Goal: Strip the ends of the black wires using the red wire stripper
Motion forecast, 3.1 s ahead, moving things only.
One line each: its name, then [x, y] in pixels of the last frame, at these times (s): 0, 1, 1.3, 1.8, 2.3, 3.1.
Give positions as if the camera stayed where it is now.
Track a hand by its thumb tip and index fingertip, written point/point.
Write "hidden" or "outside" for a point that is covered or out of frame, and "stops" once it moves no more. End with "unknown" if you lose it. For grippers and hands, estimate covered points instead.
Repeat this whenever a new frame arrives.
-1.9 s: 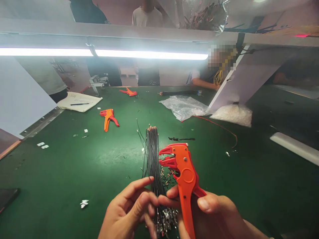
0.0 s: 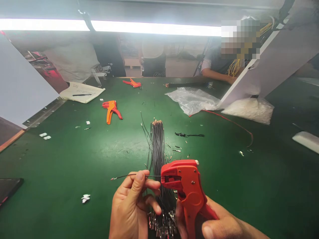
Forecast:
red and orange wire stripper: [194, 199] [195, 202] [196, 207] [192, 207] [194, 209] [198, 215]
single black wire: [140, 175] [130, 181] [131, 182] [137, 176] [142, 181] [141, 186]
left hand: [149, 174]/[148, 176] [150, 176]/[152, 183] [152, 176]/[152, 190] [146, 169]/[151, 188] [147, 170]/[152, 190] [152, 176]/[148, 200]
right hand: outside/[177, 218] [205, 238]/outside outside outside outside/[184, 235] [186, 237]/[174, 226]

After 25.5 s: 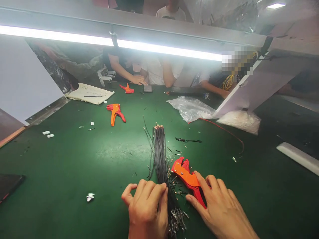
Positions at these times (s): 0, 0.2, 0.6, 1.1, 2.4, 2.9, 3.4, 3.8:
left hand: [161, 186]/[167, 191] [163, 186]/[168, 192] [164, 187]/[170, 191] [167, 187]/[172, 191] [164, 185]/[169, 188] [161, 185]/[168, 187] [161, 186]/[167, 186] [167, 188]/[173, 188]
right hand: [188, 194]/[195, 174] [188, 191]/[197, 172] [194, 183]/[192, 166] [183, 180]/[178, 178] unknown

